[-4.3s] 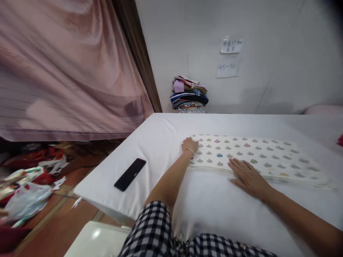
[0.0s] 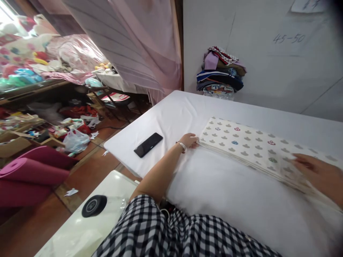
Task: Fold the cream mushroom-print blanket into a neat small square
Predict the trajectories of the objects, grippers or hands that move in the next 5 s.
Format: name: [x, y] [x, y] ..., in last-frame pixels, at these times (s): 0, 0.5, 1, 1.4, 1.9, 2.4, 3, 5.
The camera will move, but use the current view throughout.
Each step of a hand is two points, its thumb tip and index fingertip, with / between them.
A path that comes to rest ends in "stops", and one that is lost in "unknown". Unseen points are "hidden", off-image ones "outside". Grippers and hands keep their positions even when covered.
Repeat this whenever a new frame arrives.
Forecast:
cream mushroom-print blanket: [265, 150] [264, 151] [262, 152] [264, 152] [266, 152] [258, 149] stops
right hand: [293, 163]/[292, 159] [201, 145]/[202, 143] [201, 141]/[202, 145] [200, 144]/[200, 146] [216, 144]/[215, 139] [244, 160]/[244, 150] outside outside

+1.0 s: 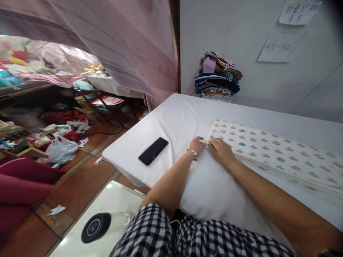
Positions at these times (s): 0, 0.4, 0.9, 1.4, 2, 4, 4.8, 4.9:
cream mushroom-print blanket: [273, 151] [275, 151] [276, 152] [266, 149] stops
right hand: [210, 144]/[209, 147] [209, 147]/[208, 148] [225, 146]/[221, 140] [254, 161]/[252, 150] outside outside [341, 183]/outside [340, 184]/outside

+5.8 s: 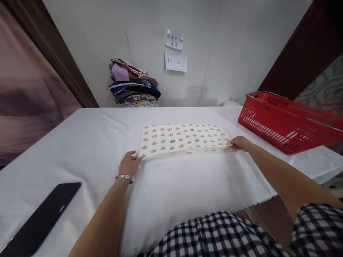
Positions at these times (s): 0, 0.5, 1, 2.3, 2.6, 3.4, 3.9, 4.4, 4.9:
left hand: [140, 158]/[136, 153] [141, 158]/[136, 153] [141, 159]/[136, 153] [181, 153]/[181, 150] stops

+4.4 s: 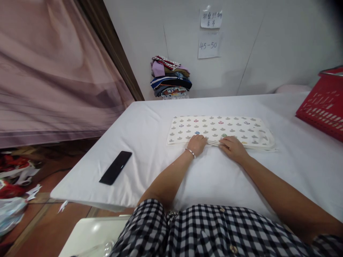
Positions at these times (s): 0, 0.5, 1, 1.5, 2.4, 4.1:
right hand: [220, 145]/[219, 143] [219, 144]/[218, 144] [219, 144]/[218, 144] [218, 145]/[215, 144] [246, 149]/[240, 144] [235, 126]/[237, 122]

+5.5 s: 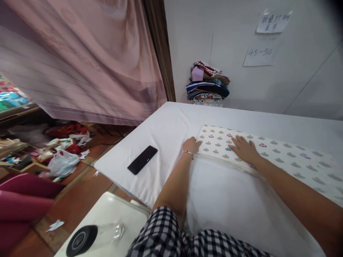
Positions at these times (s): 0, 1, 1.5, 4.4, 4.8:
cream mushroom-print blanket: [260, 156] [260, 156] [265, 157] [253, 153] [256, 157]
left hand: [201, 142]/[196, 143] [197, 150]/[192, 153] [195, 150]/[193, 149] [197, 142]/[192, 136] [195, 146]/[191, 141]
right hand: [230, 145]/[231, 140] [221, 164]/[219, 154] [242, 145]/[242, 137] [340, 187]/outside [341, 198]/outside

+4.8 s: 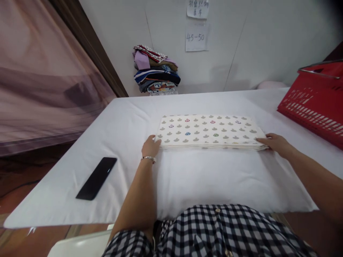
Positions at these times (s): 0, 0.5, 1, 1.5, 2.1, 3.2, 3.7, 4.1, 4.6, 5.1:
cream mushroom-print blanket: [210, 131] [209, 132] [210, 131] [211, 130] [213, 130] [209, 134] [204, 131] [204, 131] [202, 129] [204, 131]
left hand: [160, 140]/[155, 136] [161, 139]/[155, 134] [168, 140]/[162, 135] stops
right hand: [256, 139]/[261, 139] [250, 137]/[250, 129] [235, 139]/[232, 133] [203, 122]/[204, 116] [203, 123]/[204, 119] [241, 117]/[246, 120] [233, 113]/[237, 111] [232, 114]/[237, 110] [246, 127]/[246, 125] [249, 133]/[252, 128]

